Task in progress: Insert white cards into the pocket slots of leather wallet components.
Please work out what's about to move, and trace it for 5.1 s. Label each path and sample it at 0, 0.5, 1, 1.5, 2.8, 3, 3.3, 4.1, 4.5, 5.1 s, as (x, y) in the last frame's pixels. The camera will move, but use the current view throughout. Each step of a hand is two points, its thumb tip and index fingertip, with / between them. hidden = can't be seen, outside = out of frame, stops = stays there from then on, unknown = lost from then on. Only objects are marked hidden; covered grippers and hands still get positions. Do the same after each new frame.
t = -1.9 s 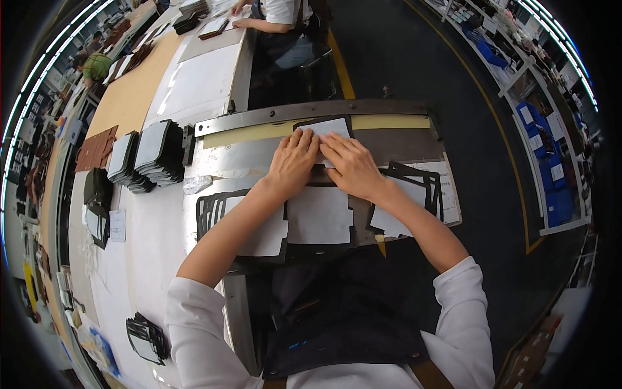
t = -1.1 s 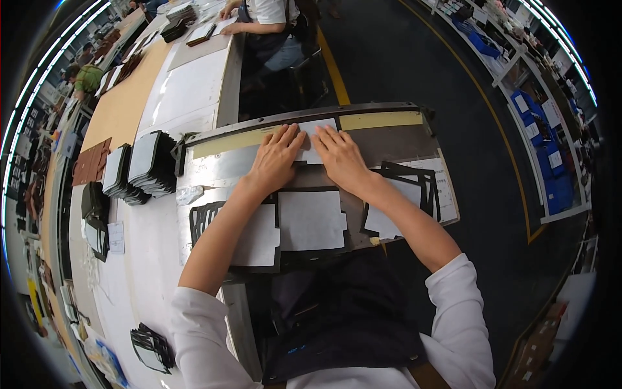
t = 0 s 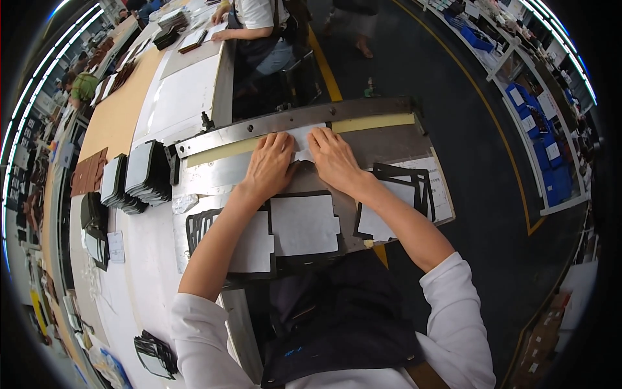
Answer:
black leather panel with white card: (303, 142) (316, 147) (379, 210) stops
black leather panel with white card: (250, 243) (250, 243) (239, 237) (316, 83) (306, 140) (307, 139) (307, 142) (309, 143) (309, 145) (342, 152)
left hand: (292, 164)/(292, 139) (279, 260)/(262, 205) (261, 266)/(248, 235) (241, 250)/(211, 218) (286, 164)/(302, 132) (287, 163)/(302, 131) (287, 156)/(297, 132) (285, 159)/(296, 133) (286, 163)/(299, 137) (291, 256)/(291, 206)
right hand: (320, 153)/(313, 136) (349, 145)/(335, 126) (292, 249)/(266, 230) (325, 104)/(324, 111) (325, 147)/(321, 128) (325, 145)/(322, 127) (327, 149)/(318, 131) (328, 153)/(319, 135) (328, 153)/(321, 139) (371, 151)/(360, 129)

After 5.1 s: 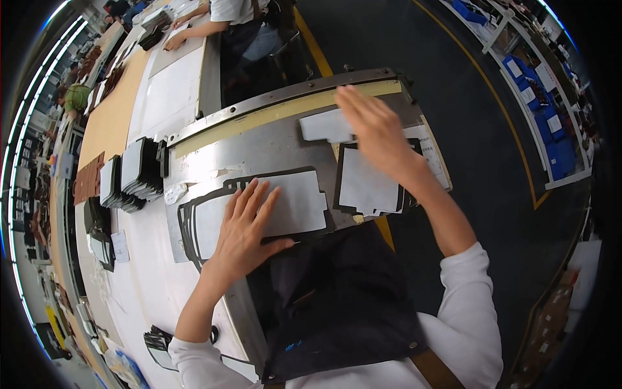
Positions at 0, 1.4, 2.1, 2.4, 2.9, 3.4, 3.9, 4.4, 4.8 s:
black leather panel with white card: (328, 126) (387, 169) (387, 169) (387, 169) (387, 169) (387, 169) (387, 169) hidden hidden
black leather panel with white card: (290, 203) (288, 121) (293, 121) (291, 120) (293, 120) (293, 119) (288, 123) (383, 158) (387, 160)
left hand: (283, 237)/(278, 185) (282, 148)/(281, 113) (280, 141)/(285, 112) (286, 142)/(287, 111) (283, 143)/(285, 110) (281, 142)/(284, 111) (279, 149)/(281, 121) (259, 256)/(232, 209) (246, 254)/(222, 220)
right hand: (359, 123)/(345, 101) (296, 142)/(287, 128) (311, 133)/(296, 113) (310, 127)/(300, 110) (309, 128)/(299, 108) (310, 128)/(298, 110) (311, 130)/(299, 115) (391, 204)/(379, 176) (262, 233)/(237, 218)

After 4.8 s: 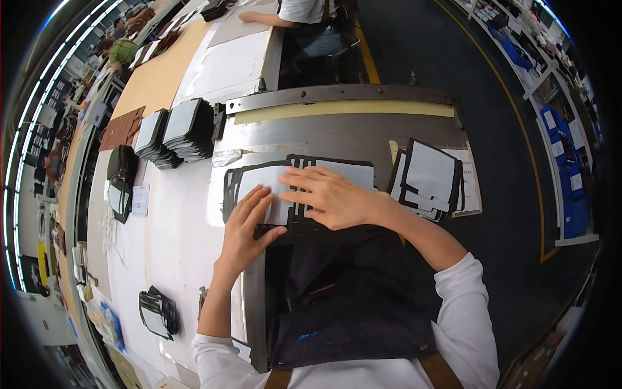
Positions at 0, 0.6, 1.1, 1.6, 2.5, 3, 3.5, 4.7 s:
black leather panel with white card: (264, 194) (261, 194) (260, 195) (300, 92) (350, 121) (348, 117) (348, 118) (355, 116)
left hand: (284, 232)/(269, 193) (279, 227)/(263, 192) (289, 218)/(252, 191) (261, 196)/(239, 172) (325, 139)/(342, 114) (322, 137)/(339, 107) (326, 138)/(340, 108) (326, 140)/(330, 126)
right hand: (306, 213)/(287, 193) (278, 203)/(269, 193) (264, 189)/(261, 187) (317, 62)/(333, 77) (364, 136)/(353, 117) (362, 127)/(358, 111) (362, 126)/(356, 109) (377, 118)/(374, 99)

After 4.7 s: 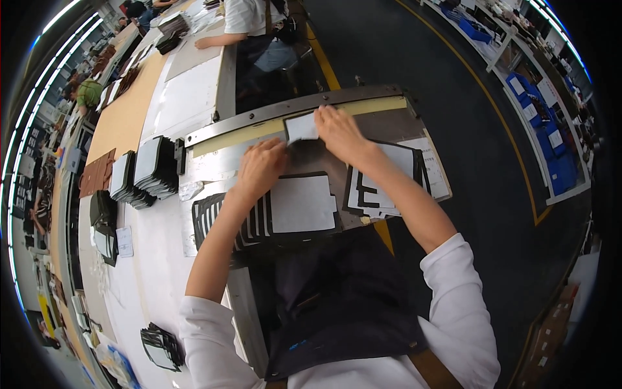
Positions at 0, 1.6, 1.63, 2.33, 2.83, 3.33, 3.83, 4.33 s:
black leather panel with white card: (305, 128) (383, 171) stops
black leather panel with white card: (301, 204) (299, 203) (300, 203) (331, 93) (303, 132) stops
left hand: (281, 157)/(283, 142) (295, 241)/(286, 208) unknown
right hand: (329, 125)/(322, 108) (337, 216)/(340, 216) (338, 215)/(340, 215) (342, 89)/(340, 89) (308, 158)/(304, 140) (320, 143)/(305, 126) (314, 135)/(309, 120) (316, 136)/(309, 123)

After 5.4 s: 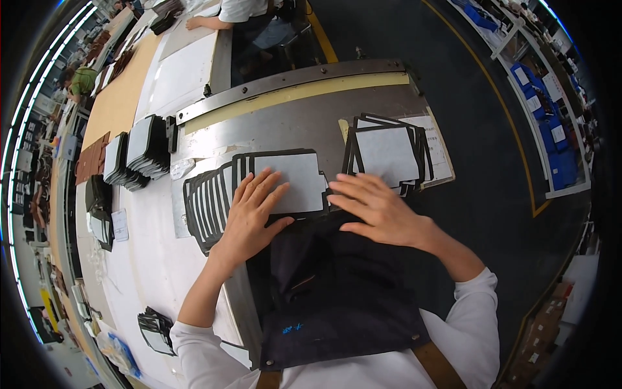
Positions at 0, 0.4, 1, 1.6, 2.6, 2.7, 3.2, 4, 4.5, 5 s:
black leather panel with white card: (290, 183) (288, 183) (295, 147) (296, 106) (300, 104) (298, 105) (297, 104) (293, 109) (376, 142) (385, 147)
left hand: (288, 220)/(288, 185) (290, 223)/(289, 196) (253, 160)/(259, 142) (289, 136)/(292, 101) (280, 123)/(293, 94) (279, 123)/(291, 96) (279, 119)/(288, 94) (284, 141)/(279, 105) (289, 223)/(282, 180) (287, 216)/(282, 192)
right hand: (346, 229)/(336, 197) (322, 216)/(320, 205) (299, 159)/(292, 139) (321, 114)/(307, 104) (318, 113)/(303, 98) (314, 114)/(301, 98) (311, 108)/(304, 96) (311, 115)/(305, 100) (388, 156)/(377, 132) (318, 200)/(307, 192)

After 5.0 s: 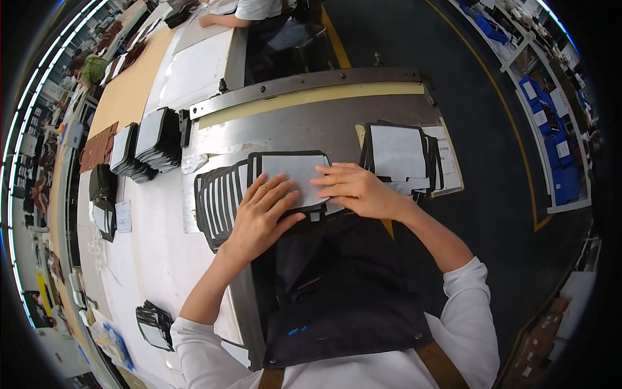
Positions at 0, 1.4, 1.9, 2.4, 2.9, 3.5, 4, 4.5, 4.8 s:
black leather panel with white card: (294, 181) (309, 111) (307, 105) (308, 105) (306, 110) (390, 153) (397, 159) stops
black leather panel with white card: hidden (287, 186) (287, 186) (287, 186) (287, 186) (287, 186) (276, 153) (310, 111) (311, 111)
left hand: (299, 216)/(295, 192) (279, 133)/(301, 104) (297, 124)/(298, 98) (305, 125)/(301, 100) (303, 135)/(295, 104) (295, 217)/(293, 176) (262, 195)/(245, 164) (295, 137)/(301, 101) (293, 130)/(306, 103)
right hand: (331, 202)/(320, 194) (329, 121)/(320, 102) (323, 118)/(318, 98) (319, 118)/(318, 97) (320, 125)/(315, 101) (402, 166)/(391, 136) (302, 142)/(302, 146) (317, 130)/(312, 125) (325, 120)/(316, 103)

